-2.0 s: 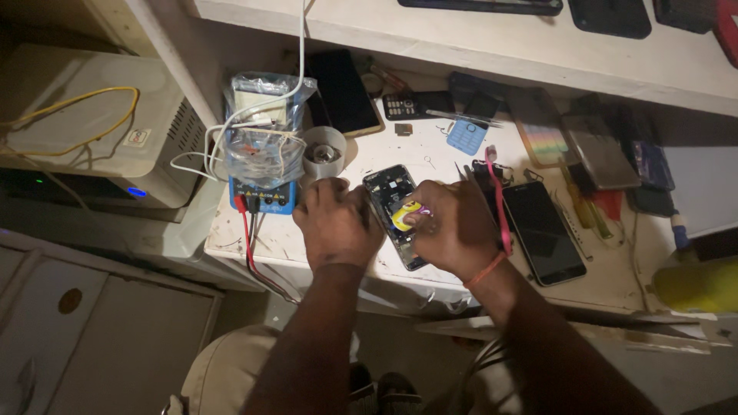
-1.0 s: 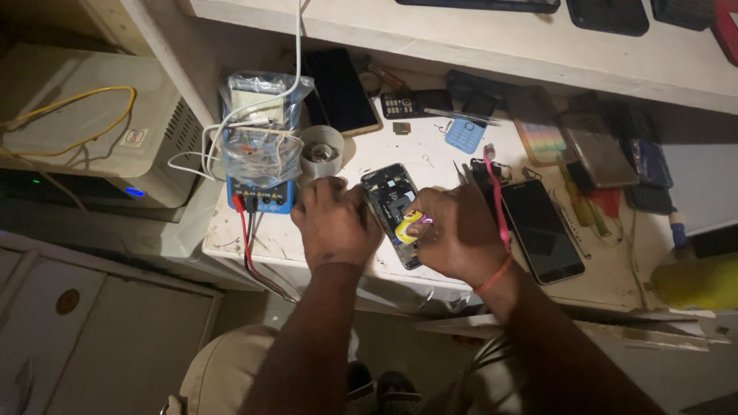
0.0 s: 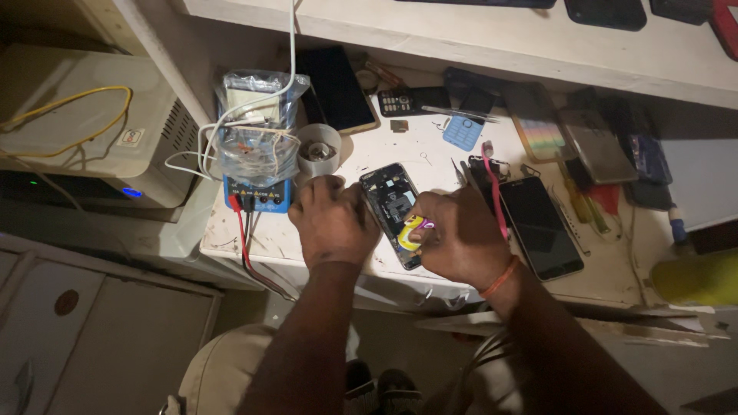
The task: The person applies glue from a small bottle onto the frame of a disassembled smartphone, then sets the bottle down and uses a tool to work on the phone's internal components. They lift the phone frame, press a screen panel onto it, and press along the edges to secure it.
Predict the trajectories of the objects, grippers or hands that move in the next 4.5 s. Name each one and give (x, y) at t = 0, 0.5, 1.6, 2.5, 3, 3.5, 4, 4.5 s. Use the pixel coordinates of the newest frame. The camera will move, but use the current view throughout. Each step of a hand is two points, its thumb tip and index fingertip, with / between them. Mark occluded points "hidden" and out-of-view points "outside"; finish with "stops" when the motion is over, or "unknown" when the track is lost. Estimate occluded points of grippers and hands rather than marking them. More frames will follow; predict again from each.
yellow glue tube with blue nozzle: (411, 232) (412, 235) (414, 239) (417, 245) (425, 235) (460, 196) (454, 185) (455, 184)
left hand: (367, 212)/(359, 195) (364, 213)/(359, 193) (365, 211)/(358, 193) (366, 212)/(357, 193) (363, 215)/(352, 185) (343, 202)/(327, 172) (338, 201)/(322, 185) (332, 198)/(324, 196)
right hand: (420, 232)/(413, 223) (421, 237)/(415, 227) (422, 240)/(415, 233) (425, 251)/(417, 237) (437, 242)/(421, 225) (494, 193)/(472, 185) (460, 189)/(459, 172) (462, 183)/(458, 175)

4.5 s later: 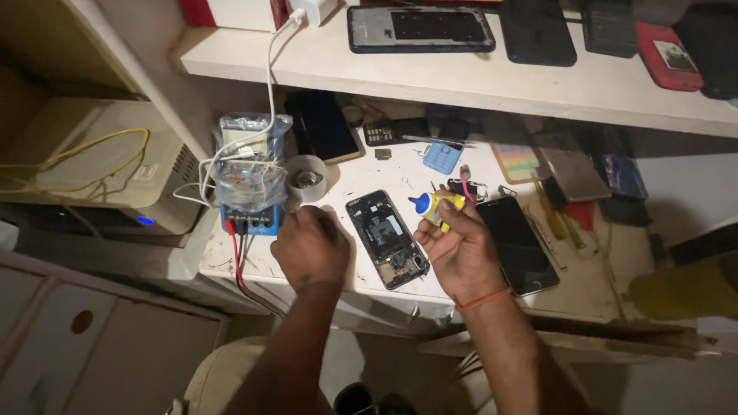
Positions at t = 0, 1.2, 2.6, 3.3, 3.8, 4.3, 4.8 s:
yellow glue tube with blue nozzle: (439, 205) (416, 216) (424, 215) (425, 215) (432, 211) (431, 209) (420, 219)
left hand: (328, 221)/(320, 220) (364, 200)/(374, 197) (374, 201)/(386, 199) (374, 200)/(388, 195) (378, 199)/(385, 194) (377, 204)/(384, 201) (361, 212)/(375, 210)
right hand: (446, 204)/(442, 196) (421, 214)/(410, 203) (430, 211)/(411, 203) (431, 210)/(413, 204) (429, 211)/(426, 196) (425, 212)/(424, 198) (416, 218)/(415, 203)

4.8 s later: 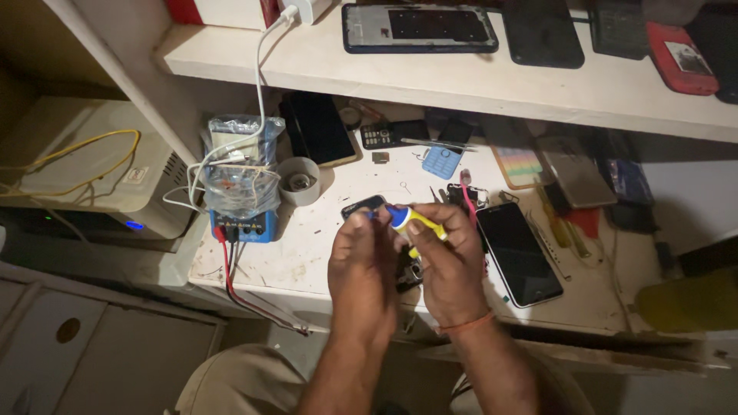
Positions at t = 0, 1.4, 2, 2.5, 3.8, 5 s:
yellow glue tube with blue nozzle: (419, 225) (376, 237) (372, 237) (367, 239) (366, 239) (302, 225)
small blue glue cap: (370, 214) (431, 203) (423, 209) (418, 209) (416, 210) (326, 211)
left hand: (358, 219)/(372, 216) (389, 233)/(393, 213) (382, 235)/(385, 216) (379, 239)/(382, 218) (379, 239)/(382, 219) (324, 224)/(313, 213)
right hand: (414, 224)/(414, 209) (433, 218)/(429, 201) (434, 220)/(429, 203) (427, 220)/(422, 203) (427, 220)/(419, 204) (442, 203)/(431, 243)

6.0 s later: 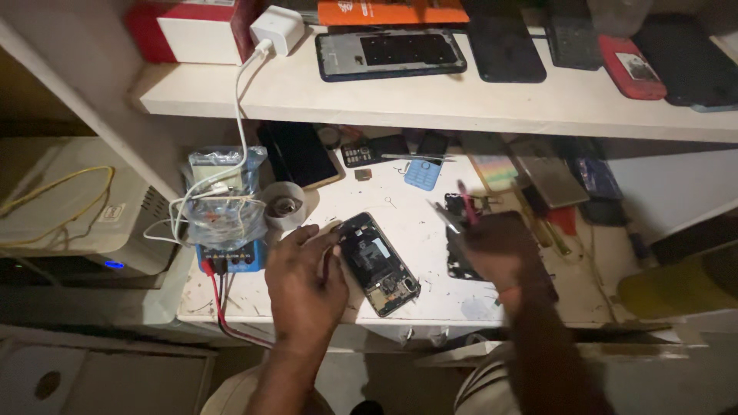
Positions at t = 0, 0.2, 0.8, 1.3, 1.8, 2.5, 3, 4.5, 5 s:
black phone back panel: (462, 243) (462, 243) (462, 243) (448, 220) (450, 216) (453, 223) hidden (337, 216) (324, 203)
flat metal pry tool: (446, 218) (459, 214) (405, 221) stops
thin metal tweezers: (441, 217) (455, 214) (381, 224) stops
left hand: (332, 255)/(333, 236) (336, 251)/(334, 235) (432, 271)/(439, 250) (404, 253)/(415, 241) (391, 251)/(401, 243) (391, 247)/(401, 239) (392, 244)/(403, 242) (376, 238)/(384, 242) (347, 227)/(364, 238)
right hand: (465, 231)/(469, 241) (476, 234)/(481, 240) (470, 242)/(477, 247) (446, 252)/(449, 239) (440, 263)/(455, 249) (460, 255)/(464, 251) (473, 237)/(479, 233) (405, 262)/(406, 261) (418, 240)/(412, 245)

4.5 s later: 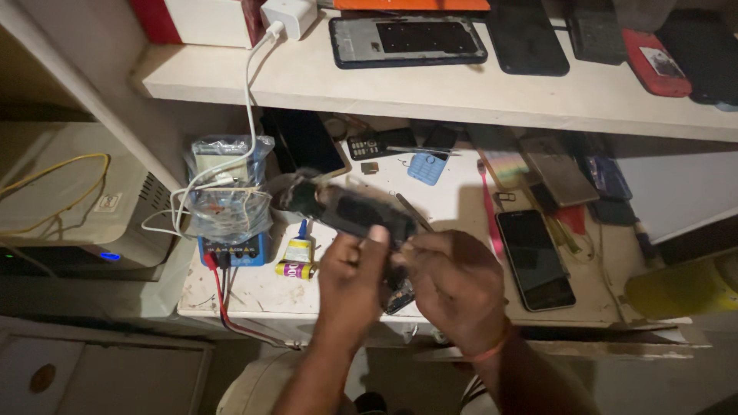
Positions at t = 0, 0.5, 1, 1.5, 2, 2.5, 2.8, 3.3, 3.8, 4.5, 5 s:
black phone back panel: (349, 211) (339, 197) (358, 196) (342, 193) (361, 200) (361, 203) (359, 203) (356, 201) (358, 201) (340, 202) (340, 206)
flat metal pry tool: (413, 211) (413, 211) (413, 211) (413, 211) (413, 211) (413, 211) (413, 211) (413, 211) (413, 211) (413, 211) (429, 226)
left hand: (381, 233)/(388, 238) (353, 221)/(369, 233) (367, 225)/(382, 244) (351, 221)/(367, 241) (379, 230)/(393, 243) (375, 229)/(385, 246) (375, 230)/(384, 244) (374, 229)/(385, 239) (371, 227)/(383, 242) (380, 228)/(382, 232) (385, 240)/(374, 228)
right hand: (412, 258)/(414, 258) (425, 236)/(418, 240) (410, 251)/(405, 251) (412, 248)/(399, 241) (405, 241)/(403, 232) (431, 225)/(433, 234) (485, 210)/(475, 221) (414, 245)/(420, 252) (418, 246)/(406, 252) (490, 216)/(475, 213) (425, 233)/(430, 225)

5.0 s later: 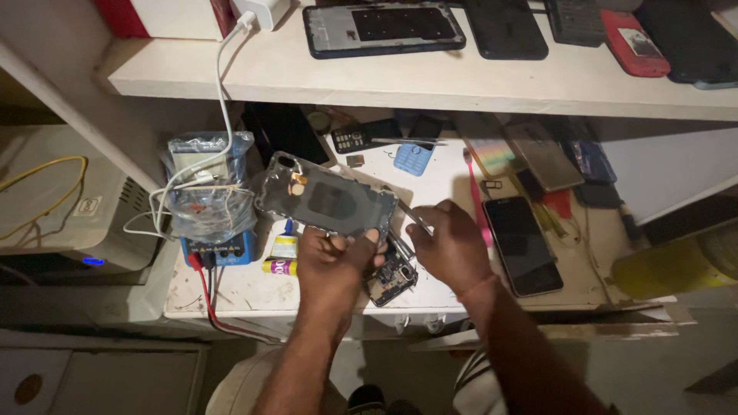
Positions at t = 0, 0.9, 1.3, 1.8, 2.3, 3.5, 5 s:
black phone back panel: (327, 201) (408, 197) (413, 200) (393, 205) stops
flat metal pry tool: (414, 217) (495, 191) (496, 193) (470, 222) (443, 235) (447, 220) (441, 235)
left hand: (374, 233)/(363, 222) (428, 221)/(358, 175) (417, 231)/(434, 216) (411, 236)/(425, 217) (415, 238)/(429, 213) (420, 236)/(438, 209) (406, 240)/(439, 212)
right hand: (414, 224)/(419, 216) (497, 197)/(491, 190) (504, 209)/(482, 190) (468, 231)/(465, 225) (441, 244)/(441, 238) (452, 228)/(452, 214) (441, 234)/(455, 233)

